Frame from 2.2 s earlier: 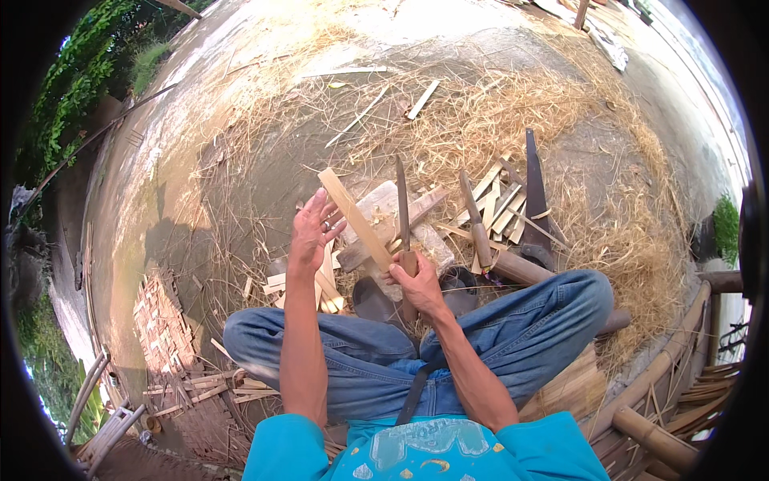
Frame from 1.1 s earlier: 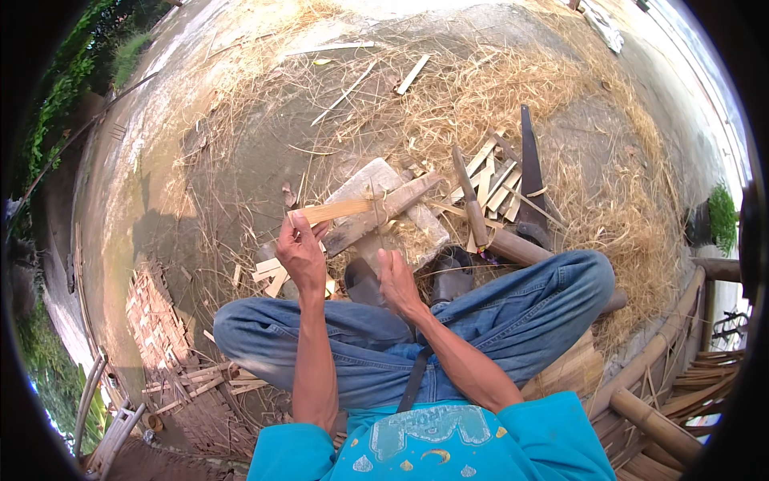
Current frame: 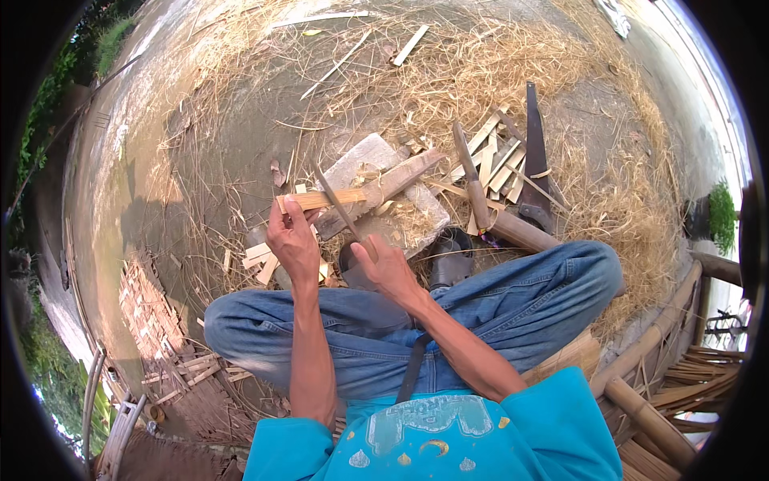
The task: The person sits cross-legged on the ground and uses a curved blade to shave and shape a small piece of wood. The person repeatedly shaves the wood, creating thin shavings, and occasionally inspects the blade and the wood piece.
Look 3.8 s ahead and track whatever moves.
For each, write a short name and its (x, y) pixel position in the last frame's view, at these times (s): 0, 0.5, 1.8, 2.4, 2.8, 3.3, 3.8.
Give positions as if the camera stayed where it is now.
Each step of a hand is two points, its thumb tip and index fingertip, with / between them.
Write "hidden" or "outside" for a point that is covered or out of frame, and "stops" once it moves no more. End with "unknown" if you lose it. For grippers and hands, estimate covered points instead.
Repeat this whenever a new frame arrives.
flat tan bamboo strip: (322, 200) (319, 199) (337, 175) (361, 195) (328, 200) (329, 197) (336, 203)
long curved knife with wooden handle: (346, 219) (335, 221) (397, 199) (353, 161) (387, 192) (374, 213) (351, 211)
left hand: (289, 201)/(300, 204) (283, 197)/(295, 195) (272, 198)/(295, 190) (373, 198)/(366, 170) (293, 188)/(295, 190) (293, 191)/(309, 202) (302, 201)/(319, 207)
right hand: (356, 245)/(370, 253) (348, 249)/(365, 258) (384, 209)/(380, 217) (362, 212)/(382, 187) (379, 230)/(398, 231) (375, 239)/(384, 248) (358, 244)/(365, 263)

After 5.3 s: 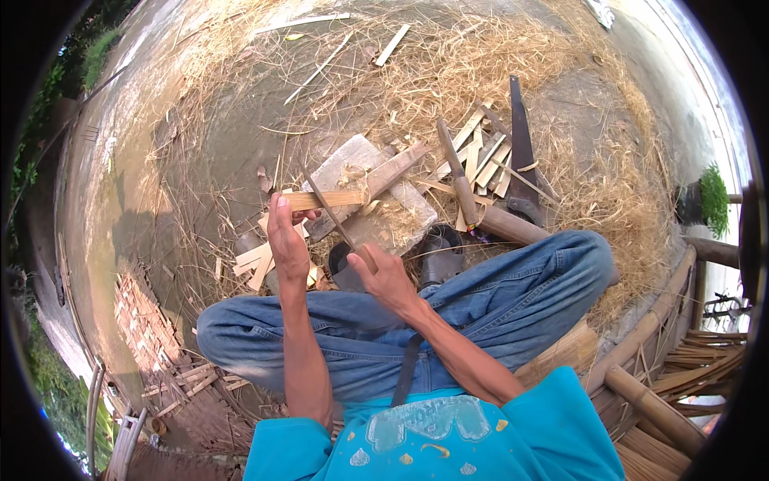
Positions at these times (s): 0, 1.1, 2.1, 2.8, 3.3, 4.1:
flat tan bamboo strip: (321, 200) (320, 196) (321, 193) (316, 191) (340, 194) (382, 196)
long curved knife with wooden handle: (334, 219) (358, 215) (343, 210) (371, 215) (380, 167) (458, 153)
left hand: (278, 199)/(302, 202) (282, 196)/(304, 223) (291, 188)/(295, 192) (324, 187)/(327, 184) (350, 196)/(351, 192) (379, 223)/(383, 223)
right hand: (357, 248)/(369, 257) (359, 244)/(371, 253) (350, 241)/(363, 256) (370, 238)/(376, 257) (400, 205)/(414, 211) (458, 180)/(460, 190)

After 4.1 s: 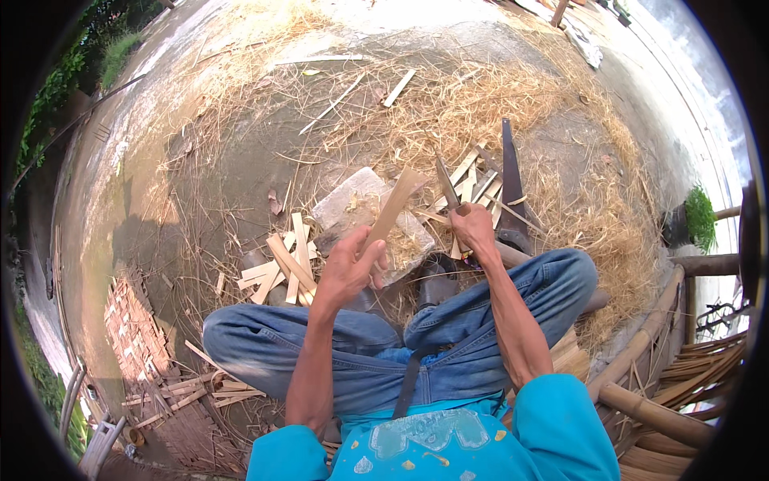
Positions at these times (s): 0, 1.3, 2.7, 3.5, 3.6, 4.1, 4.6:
flat tan bamboo strip: (387, 219) (319, 218) (320, 223) (324, 222) stops
long curved knife with wooden handle: (452, 186) (374, 229) (354, 237) (362, 238) (359, 241) (363, 234) (361, 234)
left hand: (384, 242)/(387, 243) (303, 213)/(301, 207) (287, 218)/(298, 216) (291, 219)/(300, 218) (294, 220)/(301, 221) (302, 214)/(305, 215) (302, 214)/(307, 224)
right hand: (451, 211)/(454, 220) (380, 262)/(391, 265) (356, 262)/(364, 270) (363, 266)/(372, 275) (360, 267)/(368, 279) (365, 258)/(373, 274) (365, 257)/(371, 278)

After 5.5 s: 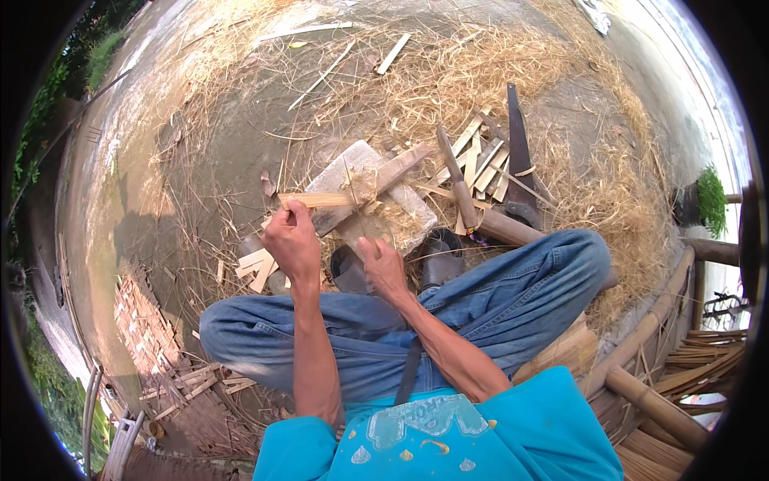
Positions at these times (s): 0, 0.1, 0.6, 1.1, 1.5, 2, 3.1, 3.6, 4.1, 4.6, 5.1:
flat tan bamboo strip: (317, 200) (322, 194) (327, 177) (379, 183) (380, 192) (376, 198) (400, 205) (277, 203) (293, 228) (288, 218) (288, 218)
long curved knife with wooden handle: (358, 216) (362, 214) (375, 177) (386, 196) (404, 168) (458, 152) (440, 171) (463, 161) (469, 178) (473, 176) (458, 184)
left hand: (293, 196)/(304, 207) (299, 191)/(306, 204) (336, 187)/(349, 187) (373, 205)/(382, 218) (379, 213)/(386, 229) (375, 209)/(371, 208) (393, 227)/(388, 231) (279, 213)/(292, 213) (285, 216)/(271, 214) (315, 214)/(312, 210) (323, 215)/(323, 211)
right hand: (362, 240)/(367, 255) (364, 238)/(370, 252) (380, 225)/(390, 217) (417, 208)/(425, 207) (432, 197)/(441, 200) (458, 182)/(464, 194) (440, 197)/(447, 206) (464, 190)/(470, 194) (467, 197)/(476, 198) (469, 200)/(473, 201) (462, 207)/(467, 207)

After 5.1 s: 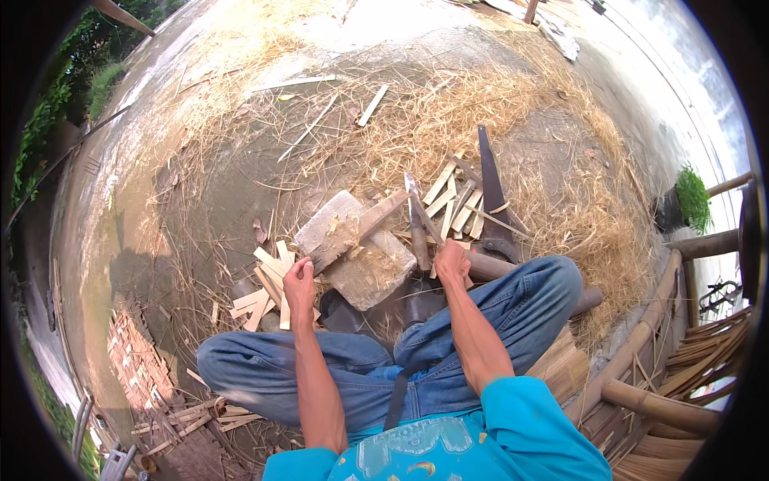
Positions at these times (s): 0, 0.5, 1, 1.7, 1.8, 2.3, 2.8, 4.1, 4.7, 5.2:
long curved knife with wooden handle: (430, 227) (418, 207) (339, 250) (354, 262) (351, 264) (307, 281) (326, 270) (316, 271) (352, 267) (380, 205)
flat bamboo strip with darker side: (440, 243) (396, 212) (323, 272) (299, 254) (294, 256) (300, 258) (293, 262) (298, 256) (296, 254) (356, 233)
left hand: (306, 265)/(306, 262) (316, 250)/(318, 248) (305, 252)/(307, 248) (273, 254)/(271, 238) (267, 256)/(268, 241) (276, 259)/(287, 270) (267, 261)/(287, 274) (272, 255)/(290, 266) (264, 258)/(285, 265) (300, 254)/(310, 254)
right hand: (436, 248)/(441, 248) (396, 230)/(395, 227) (347, 281)/(354, 272) (355, 286)/(362, 293) (355, 284)/(361, 293) (322, 298)/(334, 299) (332, 293)/(343, 303) (343, 291)/(358, 299) (353, 287)/(365, 297) (350, 236)/(354, 238)

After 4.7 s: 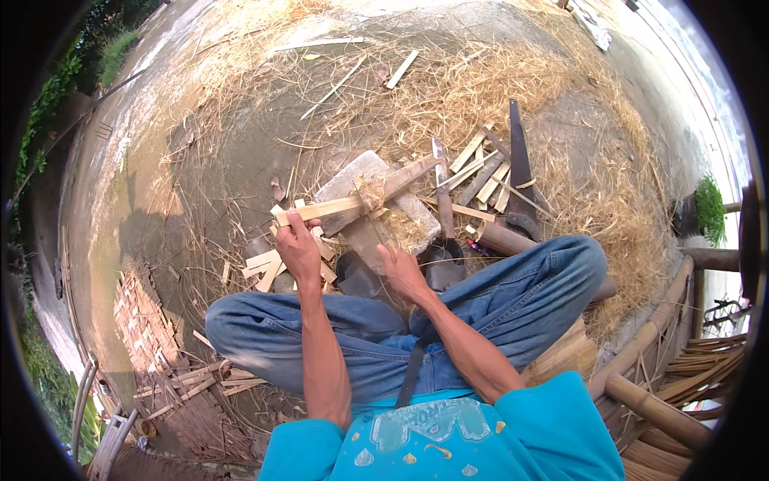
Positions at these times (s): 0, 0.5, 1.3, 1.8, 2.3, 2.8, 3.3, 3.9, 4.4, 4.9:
long curved knife with wooden handle: (376, 228) (415, 165) (376, 192) (365, 226) (341, 204) (349, 193) (358, 212) (353, 221) (337, 230) (373, 230)
flat bamboo strip with darker side: (320, 210) (385, 192) (331, 201) (326, 205) (334, 211) (338, 211) (337, 208) (332, 213) stops
left hand: (286, 212)/(307, 222) (325, 210)/(334, 212) (312, 201)/(310, 206) (304, 201)/(314, 209) (318, 209)/(328, 223) (325, 210)/(336, 220) (322, 206)/(332, 219) (308, 210)/(316, 220) (291, 214)/(306, 229) (299, 211)/(312, 221)
right hand: (375, 250)/(386, 261) (381, 194)/(384, 197) (369, 233)/(381, 237) (369, 254)/(379, 255) (353, 243)/(356, 259) (356, 239)/(362, 252) (364, 241)/(371, 259) (366, 251)/(371, 260) (353, 272)/(364, 271) (371, 262)/(383, 264)

